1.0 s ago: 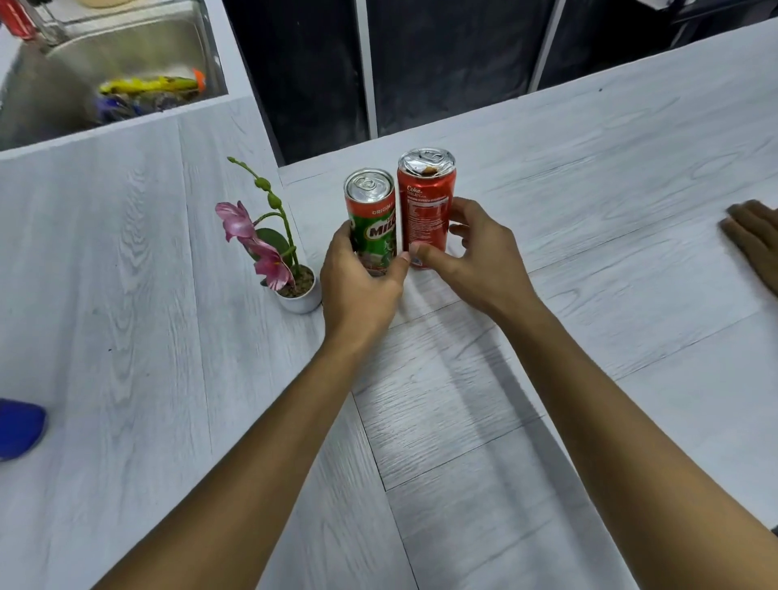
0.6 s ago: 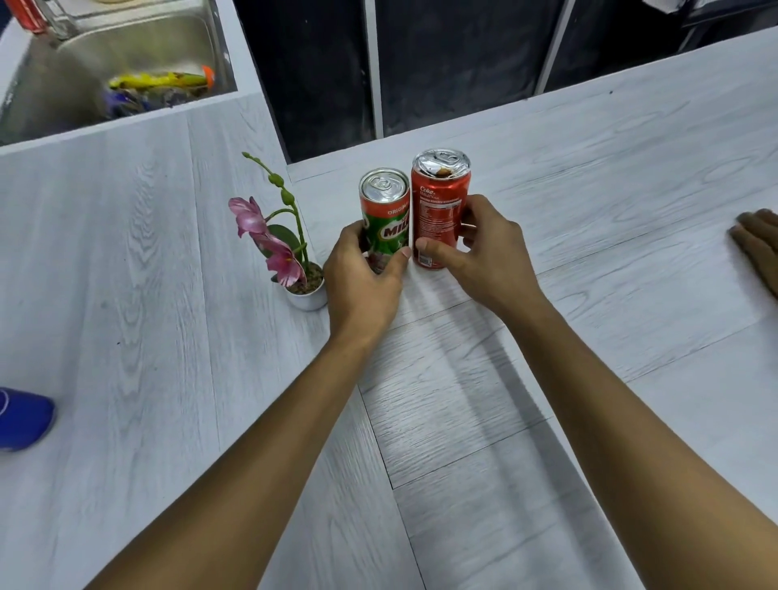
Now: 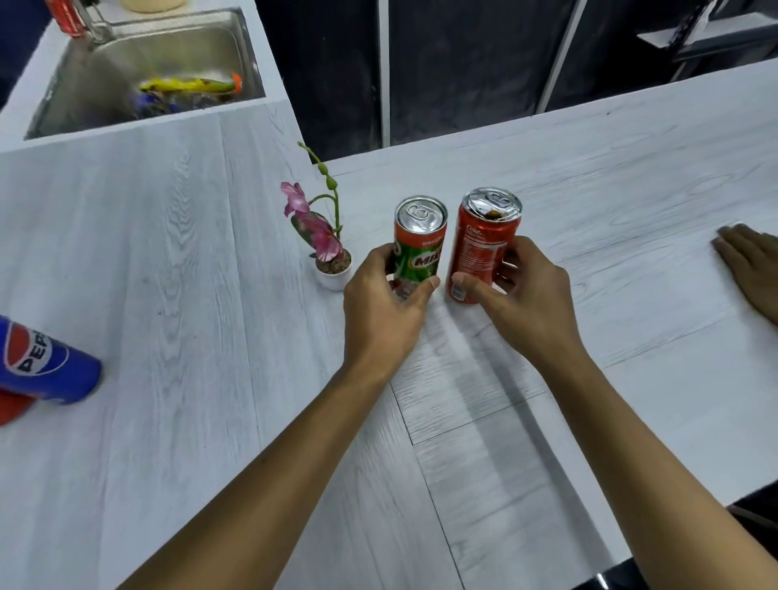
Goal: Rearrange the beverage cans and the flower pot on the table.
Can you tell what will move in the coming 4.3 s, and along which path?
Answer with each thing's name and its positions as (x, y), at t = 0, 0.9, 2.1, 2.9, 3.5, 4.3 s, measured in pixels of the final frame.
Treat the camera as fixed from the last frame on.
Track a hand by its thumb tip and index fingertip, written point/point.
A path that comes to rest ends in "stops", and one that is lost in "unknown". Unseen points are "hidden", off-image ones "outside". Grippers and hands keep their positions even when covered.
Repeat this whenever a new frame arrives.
small green and red Milo can: (418, 244) (203, 371) (82, 326) (94, 324) (92, 332) (92, 332)
red Coca-Cola can with dented top: (483, 246) (302, 366) (158, 305) stops
left hand: (436, 276)/(398, 243) (235, 410)/(193, 363) (118, 347)/(75, 325) (130, 345)/(82, 328) (144, 385)/(71, 362) (279, 409)/(266, 346)
right hand: (455, 278)/(490, 238) (269, 410)/(323, 345) (136, 343)/(181, 297) (141, 346)/(187, 299) (164, 358)/(223, 304) (307, 356)/(343, 300)

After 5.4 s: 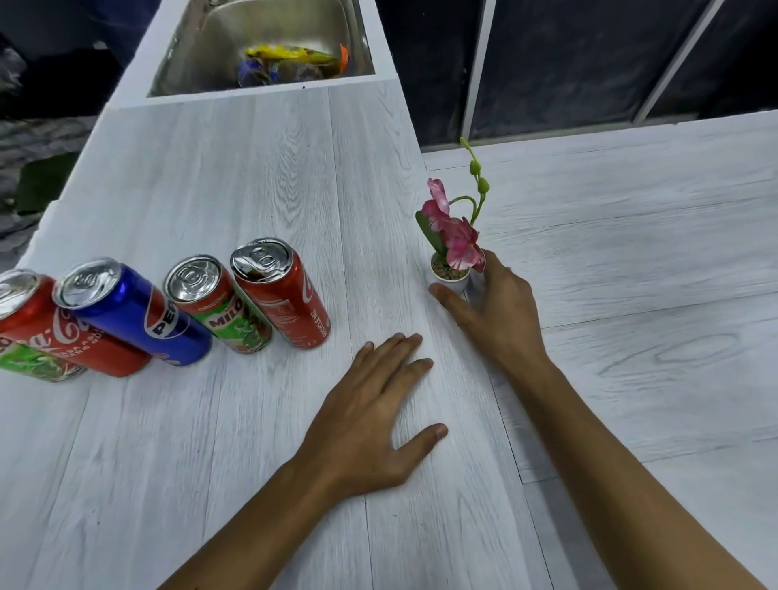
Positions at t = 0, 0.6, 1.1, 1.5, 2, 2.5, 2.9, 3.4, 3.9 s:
pink orchid in small white pot: (453, 246) (477, 257) (473, 311) (385, 379) (226, 412) (138, 404) (105, 410) (107, 403) (117, 398)
left hand: (444, 422)/(427, 356) (445, 425)/(429, 356) (404, 471)/(389, 393) (318, 527)/(311, 435) (152, 583)/(162, 484) outside/(76, 500) outside/(71, 503) outside/(96, 507) outside/(99, 511)
right hand: (434, 285)/(461, 256) (456, 294)/(484, 268) (450, 349)/(476, 317) (371, 415)/(397, 371) (220, 456)/(262, 393) (139, 443)/(174, 392) (120, 445)/(138, 400) (124, 436)/(140, 394) (135, 433)/(153, 402)

